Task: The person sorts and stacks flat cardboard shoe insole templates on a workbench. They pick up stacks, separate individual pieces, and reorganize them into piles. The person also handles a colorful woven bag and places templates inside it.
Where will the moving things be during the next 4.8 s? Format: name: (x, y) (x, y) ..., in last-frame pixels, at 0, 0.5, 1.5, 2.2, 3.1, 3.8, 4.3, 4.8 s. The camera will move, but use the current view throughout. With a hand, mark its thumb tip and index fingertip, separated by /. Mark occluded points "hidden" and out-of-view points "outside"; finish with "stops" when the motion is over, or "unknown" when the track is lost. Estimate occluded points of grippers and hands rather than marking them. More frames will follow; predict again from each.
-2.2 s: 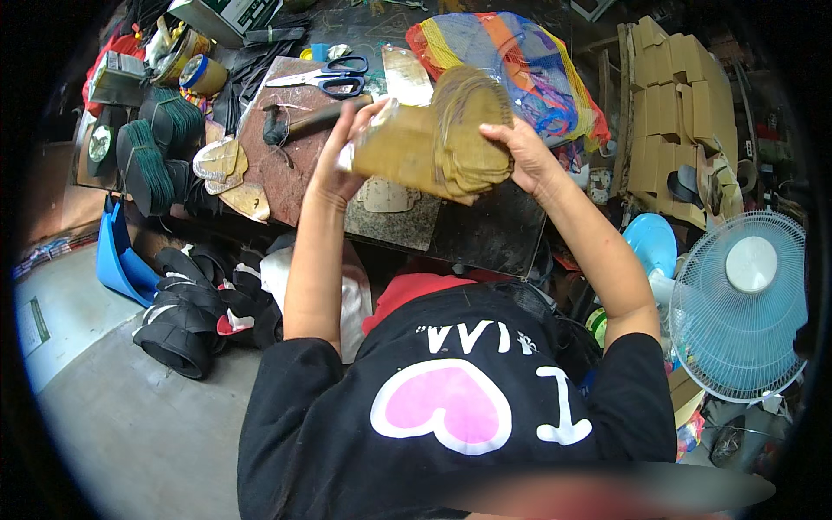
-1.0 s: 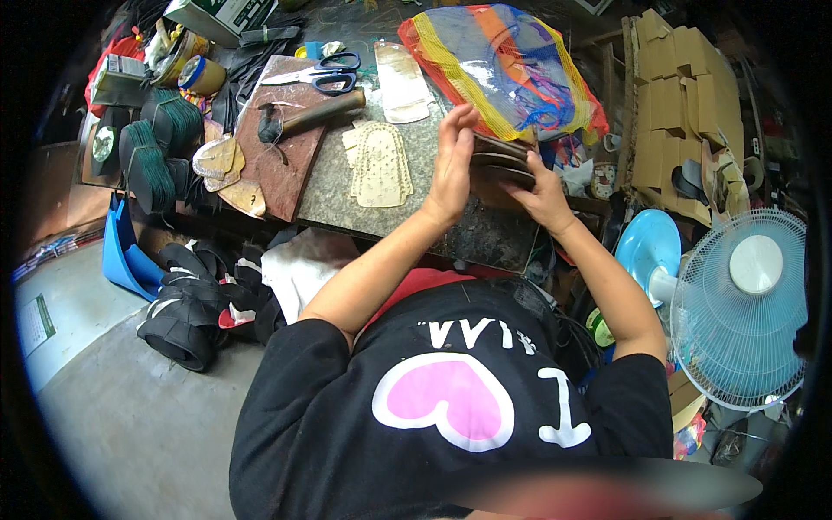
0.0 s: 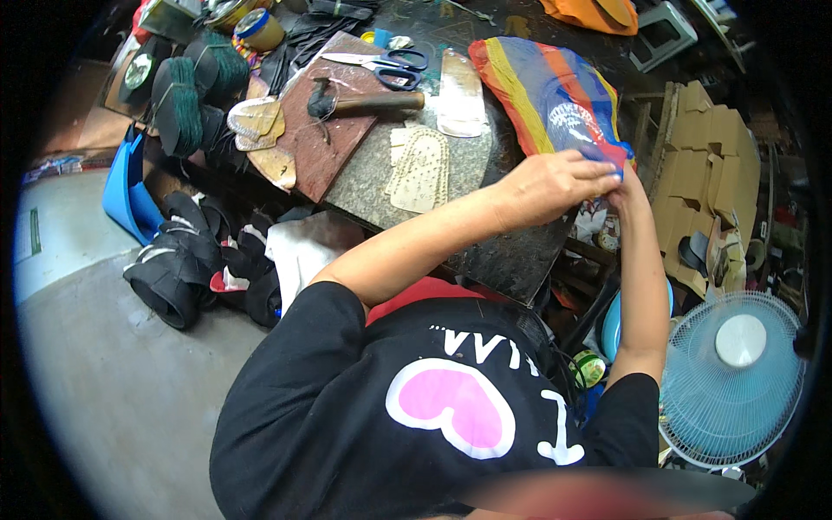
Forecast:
colorful striped mesh bag: (553, 101) (547, 115) (545, 113) (545, 113) (545, 113) (545, 113) (556, 104) (569, 103)
long glossy tan template: (460, 94) (460, 94) (491, 119) (362, 193) (400, 155) (548, 172) (641, 219) (603, 197)
perforated cream insole template: (421, 169) (429, 164) (382, 140) (354, 179) (399, 145) (550, 159) (643, 211) (601, 180)
small cream template pieces: (398, 146) (398, 146) (398, 146) (405, 148) (473, 182) hidden hidden hidden
left hand: (578, 192)/(615, 178) (441, 173)/(418, 139) (388, 154)/(385, 126) (353, 181)/(349, 160) (401, 149)/(397, 123) (529, 173)/(512, 132) (570, 167)/(576, 140) (563, 183)/(602, 159)
right hand: (590, 140)/(575, 139) (569, 186)/(577, 168) (513, 143)/(504, 118) (423, 195)/(401, 156) (506, 182)/(488, 171) (568, 170)/(568, 145) (652, 211)/(650, 191) (608, 163)/(597, 155)

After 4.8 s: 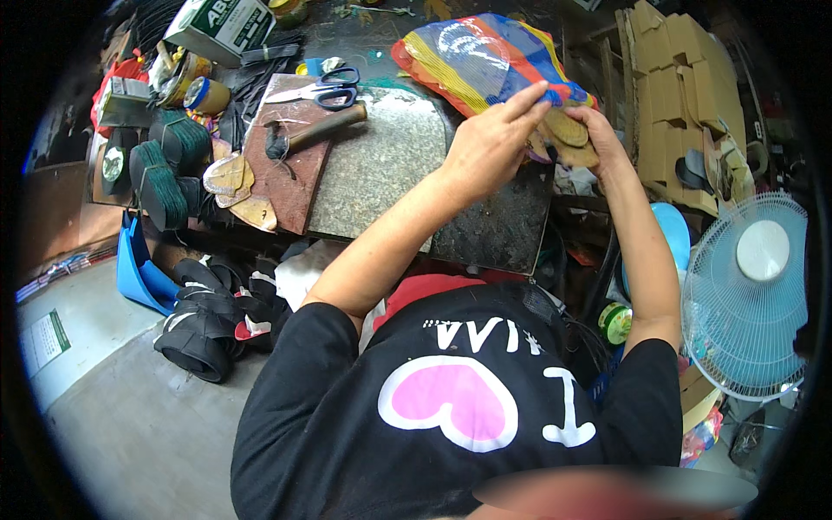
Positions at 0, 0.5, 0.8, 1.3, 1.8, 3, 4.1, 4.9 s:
colorful striped mesh bag: (487, 62) (480, 78) (485, 64) (477, 70) (502, 68) (442, 127) (439, 147) (437, 107)
gray zippered pouch: hidden hidden hidden (553, 126) (515, 65) (439, 198) (420, 202) (449, 183)
left hand: (519, 142)/(547, 105) (515, 166)/(544, 130) (485, 138)/(511, 86) (511, 126)/(541, 79) (483, 107)/(442, 44) (400, 177)/(388, 163) (377, 193)/(349, 183) (410, 199)/(405, 195)
right hand: (566, 107)/(554, 104) (491, 58)/(476, 53) (531, 122)/(529, 112) (584, 103)/(579, 98) outside (486, 157)/(486, 119) (514, 120)/(531, 91) (479, 93)/(464, 70)

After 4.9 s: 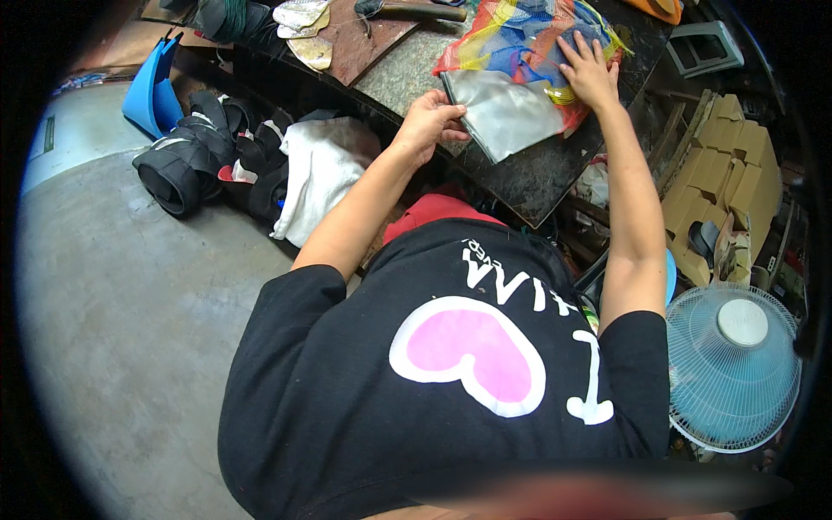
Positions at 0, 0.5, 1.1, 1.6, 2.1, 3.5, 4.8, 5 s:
gray zippered pouch: (504, 112) (513, 140) (525, 127) (541, 134) (541, 138) (520, 87) (517, 96) (513, 98)
left hand: (464, 106)/(459, 102) (510, 135)/(508, 121) (527, 113)/(517, 114) (503, 84)/(515, 61) (525, 124)/(526, 113) (488, 83)/(483, 71) (462, 101)/(492, 68) (455, 100)/(486, 71)
right hand: (563, 63)/(560, 40) (488, 101)/(497, 98) (526, 89)/(518, 95) (537, 95)/(532, 98) (555, 126)/(556, 116) (583, 74)/(581, 73) (481, 122)/(475, 117) (483, 128)/(476, 123)

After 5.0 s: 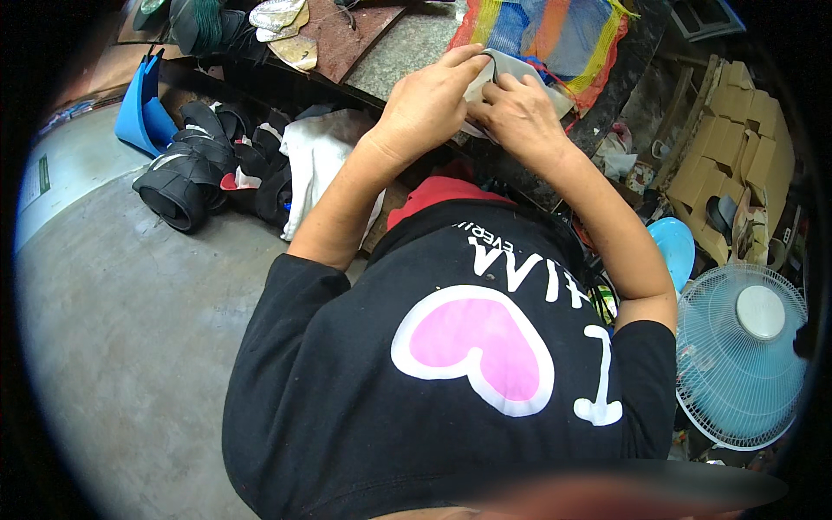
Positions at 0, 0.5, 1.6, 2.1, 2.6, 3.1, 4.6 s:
gray zippered pouch: (517, 81) (500, 102) (494, 93) (510, 80) (499, 100) (506, 93) (508, 98)
cardboard strip template marked 8: hidden (542, 102) (510, 17) outside (503, 43) (504, 29) (509, 46)
left hand: (454, 89)/(485, 54) (452, 90)/(483, 50) (483, 48)/(489, 50) (401, 11)/(408, 6) (479, 65)/(472, 40) (488, 51)/(474, 33) (488, 68)/(475, 49)
right hand: (487, 114)/(479, 110) (551, 118)/(548, 99) (523, 121)/(510, 72) (535, 96)/(533, 65) (555, 113)/(544, 100) (579, 93)/(570, 78) (516, 110)/(513, 107)

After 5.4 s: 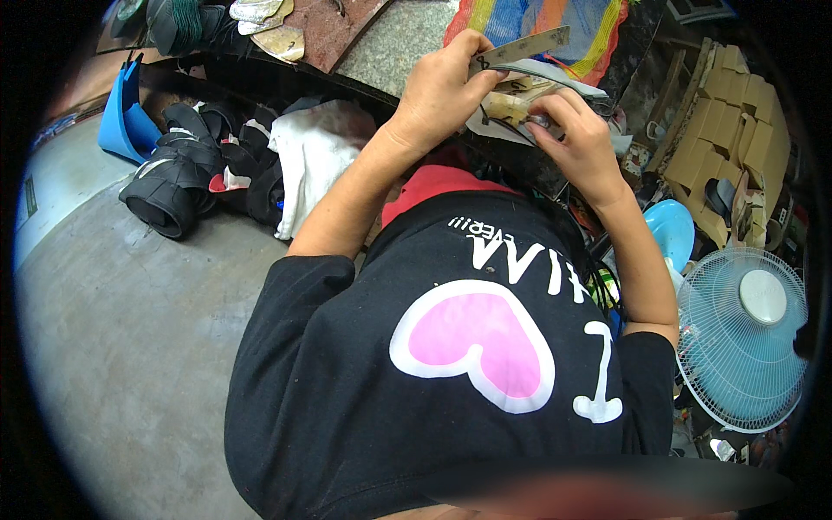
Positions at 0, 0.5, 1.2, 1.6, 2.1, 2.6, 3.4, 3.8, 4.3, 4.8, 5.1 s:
cardboard strip template marked 8: (521, 48) (513, 40) (511, 40) (512, 46) (538, 56) (521, 40) (528, 49) (538, 49) (527, 36) (522, 34) (518, 36)
tan cardboard strip template: (510, 107) (530, 109) (536, 106) (547, 93) (531, 65) (519, 44) (526, 52) (536, 51) (525, 38) (520, 37) (517, 38)
cardboard strip template with handwritten code: hidden hidden hidden hidden hidden hidden hidden hidden (516, 104) (536, 139) (538, 138)
left hand: (500, 72)/(485, 49) (498, 66)/(480, 43) (495, 64)/(477, 42) (493, 71)/(477, 48) (506, 80)/(502, 57) (484, 68)/(489, 47) (485, 74)/(494, 54) (494, 69)/(504, 50) (482, 59)/(491, 37) (472, 57)/(486, 36) (469, 56)/(483, 35)
right hand: (535, 125)/(536, 104) (565, 122)/(567, 107) (585, 102)/(577, 88) (586, 105)/(581, 86) (548, 86)/(546, 68) (549, 168)/(534, 149) (517, 133)/(505, 125) (509, 133)/(505, 129) (530, 131)/(520, 111) (576, 184)/(575, 163) (580, 182)/(583, 165)

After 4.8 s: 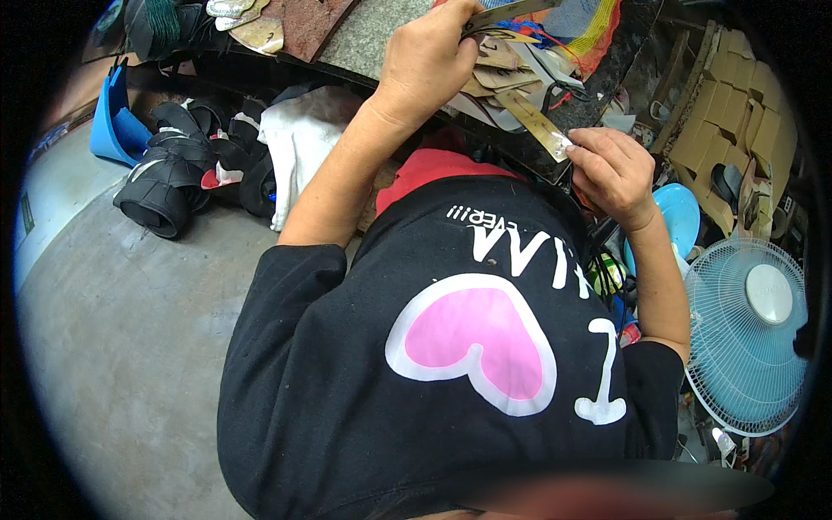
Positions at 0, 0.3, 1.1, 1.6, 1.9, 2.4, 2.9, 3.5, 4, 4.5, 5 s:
gray zippered pouch: (520, 83) (520, 83) (511, 82) (509, 81) (507, 80) (501, 69) (495, 43) (496, 18) (498, 19) (499, 23) (494, 18)
cardboard strip template marked 8: (514, 10) (510, 12) (517, 11) (514, 10) (515, 11) outside outside (498, 7) (508, 14) (505, 19) (483, 21)
tan cardboard strip template: (512, 13) (508, 14) (515, 14) (512, 13) (514, 14) outside outside hidden hidden hidden hidden
cardboard strip template with handwritten code: (533, 122) (535, 121) (542, 102) (539, 93) (536, 89) hidden hidden hidden hidden hidden hidden
left hand: (459, 36)/(474, 14) (456, 35)/(471, 13) (460, 40)/(472, 13) (460, 41)/(470, 12) (461, 39)/(472, 10) (458, 26)/outside (450, 21)/outside (453, 23)/(439, 23) (457, 21)/(440, 14) (464, 12)/(448, 2) (449, 1)/outside
right hand: (576, 170)/(575, 148) (581, 168)/(584, 150) (589, 121)/(592, 118) (594, 102)/(592, 108) (590, 99)/(587, 100) (559, 98)/(563, 89) (567, 52)/(569, 44) (565, 17)/(570, 8) (579, 17)/(573, 7) (582, 30)/(567, 10) (578, 23)/(577, 11)

